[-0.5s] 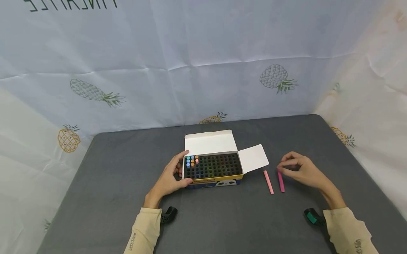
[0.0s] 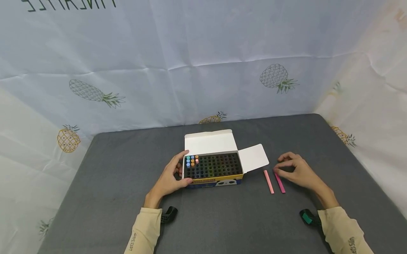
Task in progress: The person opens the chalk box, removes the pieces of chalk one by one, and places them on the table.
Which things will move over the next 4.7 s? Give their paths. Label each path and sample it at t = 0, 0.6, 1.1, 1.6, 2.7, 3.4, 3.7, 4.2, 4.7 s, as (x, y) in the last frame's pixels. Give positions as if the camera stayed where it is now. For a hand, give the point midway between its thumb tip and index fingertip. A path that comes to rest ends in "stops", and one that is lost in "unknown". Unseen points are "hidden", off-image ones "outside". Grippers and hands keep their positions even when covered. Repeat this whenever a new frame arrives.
right hand: (278, 174) (276, 175) (276, 174) (282, 149) (206, 158) (197, 163) stops

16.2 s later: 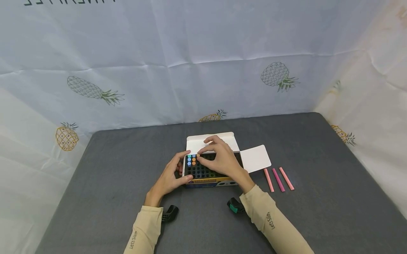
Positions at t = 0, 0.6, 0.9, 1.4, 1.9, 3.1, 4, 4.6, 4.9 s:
orange-brown chalk stick: (198, 156) (198, 153) (198, 153) (203, 151) (229, 148) (303, 165) (296, 178) stops
right hand: (197, 158) (197, 155) (197, 153) (204, 148) (234, 146) (308, 155) (294, 170) (294, 160) (292, 149)

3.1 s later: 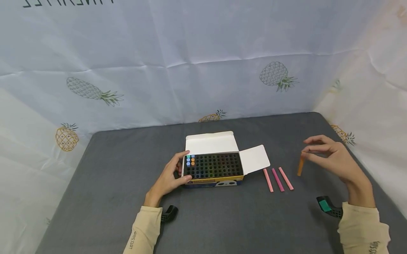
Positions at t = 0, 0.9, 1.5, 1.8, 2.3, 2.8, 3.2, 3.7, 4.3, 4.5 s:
orange-brown chalk stick: (301, 165) (296, 178) stops
right hand: (307, 155) (294, 170) (293, 160) (290, 149) (263, 143) (227, 151) (205, 162) (195, 166) (193, 164) (192, 163)

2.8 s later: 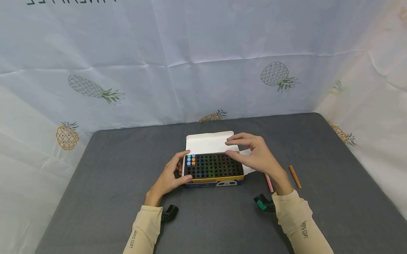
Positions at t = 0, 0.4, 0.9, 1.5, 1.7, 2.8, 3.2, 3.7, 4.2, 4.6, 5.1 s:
orange-brown chalk stick: (193, 163) (193, 163) (193, 163) (193, 161) (194, 160) (194, 162) (201, 155) (225, 152) (248, 150) (278, 153) (305, 175)
right hand: (228, 151) (205, 161) (195, 165) (193, 163) (192, 162) (194, 161) (201, 154) (229, 149) (256, 146) (290, 149) (312, 166)

